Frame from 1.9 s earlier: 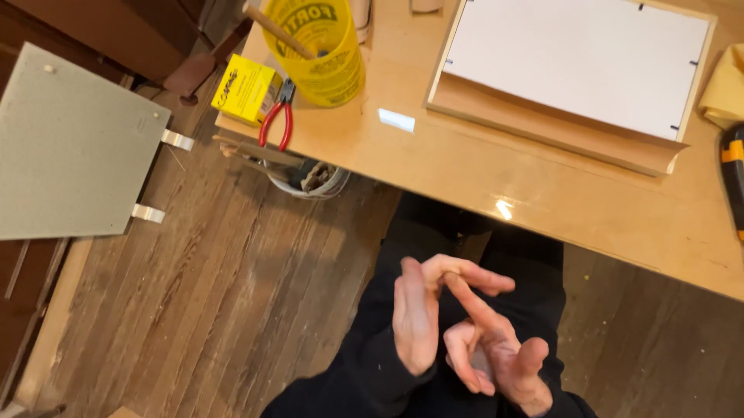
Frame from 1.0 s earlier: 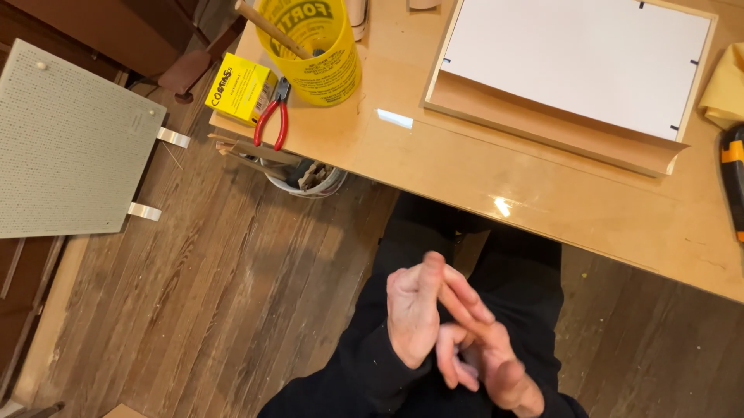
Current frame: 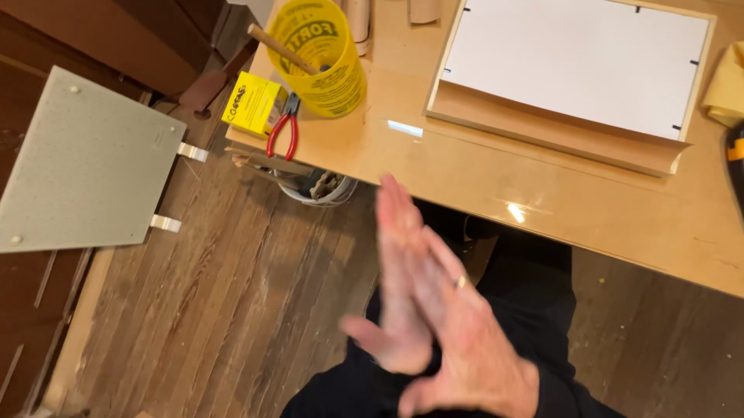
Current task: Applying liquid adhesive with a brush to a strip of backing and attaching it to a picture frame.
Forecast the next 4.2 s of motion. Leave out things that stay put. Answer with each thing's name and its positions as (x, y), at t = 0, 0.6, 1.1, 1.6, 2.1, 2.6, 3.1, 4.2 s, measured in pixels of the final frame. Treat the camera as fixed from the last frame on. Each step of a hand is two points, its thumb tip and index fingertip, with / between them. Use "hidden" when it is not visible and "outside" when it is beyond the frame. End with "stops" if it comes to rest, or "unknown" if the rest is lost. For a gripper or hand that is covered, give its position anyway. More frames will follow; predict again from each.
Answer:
brown paper backing strip: (555, 128) (555, 128) (555, 128) (558, 146) (568, 146) (560, 134) (550, 130) (557, 119)
left hand: (335, 326)/(377, 198) (439, 252)/(426, 248) (502, 187)/(493, 162) (460, 128)/(452, 111) (459, 118)/(448, 113) (447, 119)/(439, 117) (434, 118)/(433, 115) (445, 134)/(452, 108)
right hand: outside/(398, 271) (511, 304)/(503, 292) (672, 245)/(624, 278) (662, 170)/(674, 159) (645, 171)/(654, 159) (531, 143)/(538, 132) (451, 119)/(453, 108) (468, 129)/(462, 109)

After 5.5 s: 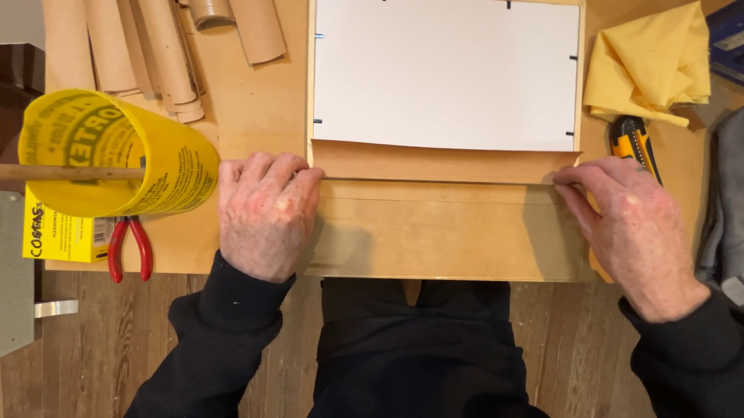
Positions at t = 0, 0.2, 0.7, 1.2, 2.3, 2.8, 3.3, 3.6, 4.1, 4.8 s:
yellow cloth: (649, 66) (649, 66) (649, 66) (649, 66) (607, 54) (601, 149) (595, 246) (570, 183) (567, 191) (378, 161)
brown paper backing strip: (445, 164) (444, 161) (423, 160) (397, 173) (438, 158) (438, 158) (438, 158) (438, 158) (431, 163) (366, 174)
left hand: (311, 180)/(316, 175) (310, 183)/(315, 176) (297, 180)/(303, 172) (279, 180)/(273, 146) (310, 181)/(301, 148) (478, 277)/(476, 232) (603, 356)/(601, 267) (389, 237)/(364, 198) (350, 209)/(311, 172) (316, 224)/(253, 171)
right hand: (561, 191)/(565, 179) (563, 186)/(566, 173) (422, 185)/(427, 168) (314, 186)/(308, 173) (611, 50)/(639, 19) unknown

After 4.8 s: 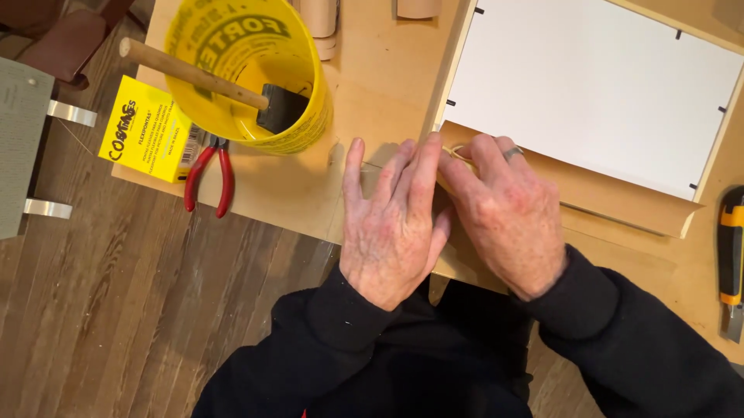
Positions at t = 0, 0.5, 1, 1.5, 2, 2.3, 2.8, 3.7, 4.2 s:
yellow cloth: (458, 157) (450, 162) (465, 184) (478, 173) (483, 163) (500, 159) (711, 231) (543, 149) (738, 201)
brown paper backing strip: (567, 182) (569, 198) (582, 188) (604, 192) (605, 186) (614, 182) (606, 183) (615, 183) (598, 181)
left hand: (446, 212)/(431, 139) (440, 208)/(431, 134) (443, 208)/(429, 134) (458, 213)/(434, 163) (467, 211)/(442, 166) (471, 209)/(452, 165) (477, 207)/(461, 166) (469, 210)/(448, 166) (473, 208)/(451, 168)
right hand: (457, 180)/(444, 153) (463, 192)/(446, 162) (473, 192)/(461, 166) (472, 189)/(468, 157) (478, 176)/(470, 143) (474, 187)/(470, 146) (697, 253)/(683, 215) (523, 191)/(514, 145) (698, 234)/(698, 190)

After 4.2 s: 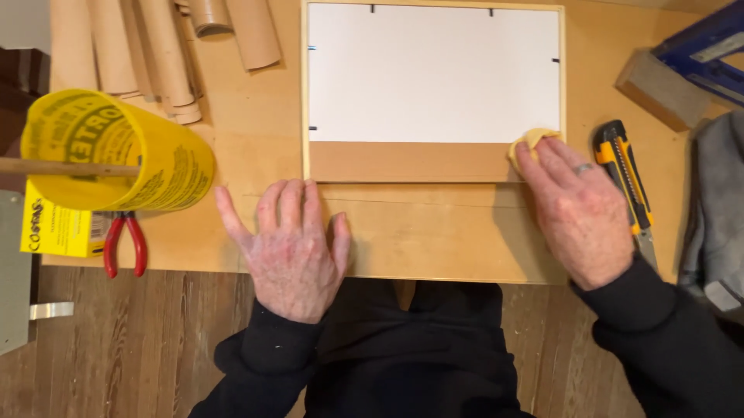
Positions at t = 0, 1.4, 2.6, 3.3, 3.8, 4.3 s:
yellow cloth: (530, 147) (351, 133) (537, 172) (551, 185) (428, 182) (311, 181)
brown paper backing strip: (432, 161) (388, 170) (430, 162) (432, 158) (421, 152) (438, 173)
left hand: (340, 213)/(308, 184) (330, 222)/(294, 185) (336, 215)/(308, 184) (280, 136)/(293, 100) (292, 139)/(293, 101) (295, 140)/(288, 92)
right hand: (539, 182)/(520, 145) (357, 158)/(337, 143) (573, 205)/(542, 169) (558, 200)/(540, 176) (450, 192)/(423, 173) (331, 184)/(303, 170)

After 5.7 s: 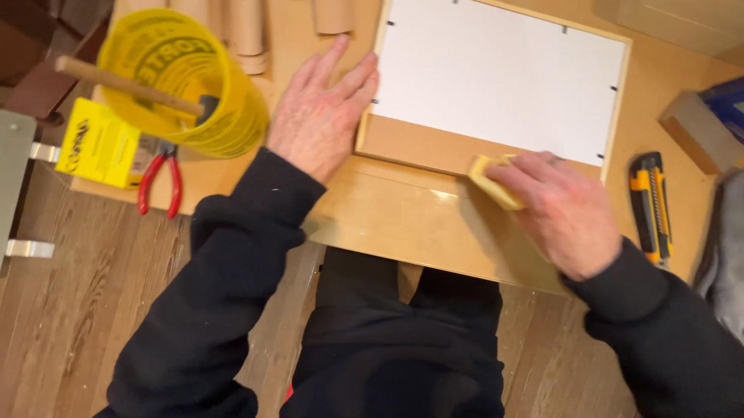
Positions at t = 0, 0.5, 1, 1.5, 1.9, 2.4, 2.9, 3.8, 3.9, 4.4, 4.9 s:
wooden picture frame with white backing: (493, 92) (493, 92) (505, 88) (514, 86) outside (581, 65) (515, 84) (494, 97) stops
yellow cloth: (494, 181) (729, 157) (589, 44) (574, 48) outside (558, 279) (553, 248) (576, 265) (618, 272) (731, 97) (672, 114)
brown paper backing strip: (467, 153) (487, 151) (493, 155) (497, 155) outside outside (573, 11) (534, 32) stops
left hand: (341, 107)/(371, 67) (359, 108)/(379, 69) (528, 211)/(495, 182) (534, 205)/(520, 183) (492, 55)/outside outside (547, 15)/outside (520, 33)/outside (535, 67)/(538, 7) (531, 249)/(548, 176) (577, 335)/(601, 277)
right hand: (519, 201)/(495, 171) (711, 153)/(733, 115) (557, 4)/outside (533, 4)/outside outside (583, 224)/(536, 185) (574, 186)/(516, 168) (591, 200)/(550, 203) (643, 203)/(600, 207) (735, 90)/outside (593, 327)/(578, 276)

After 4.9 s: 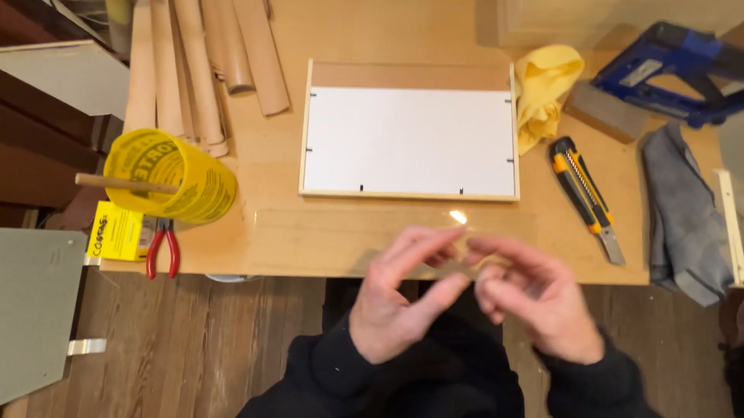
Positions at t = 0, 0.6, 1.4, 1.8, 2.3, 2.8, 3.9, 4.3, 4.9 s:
left hand: (451, 271)/(456, 222) (430, 354)/(444, 362) (416, 387)/(431, 357) (410, 370)/(420, 334) (430, 369)/(431, 355) (390, 360)/(416, 372) (409, 371)/(416, 367) (373, 343)/(420, 372) (413, 390)/(450, 343)
right hand: (498, 277)/(482, 239) (454, 406)/(438, 351) (434, 362)/(434, 374) (484, 331)/(433, 353) (468, 361)/(422, 354) (465, 379)/(412, 358) outside/(418, 358) (445, 409)/(414, 365) (445, 364)/(446, 370)

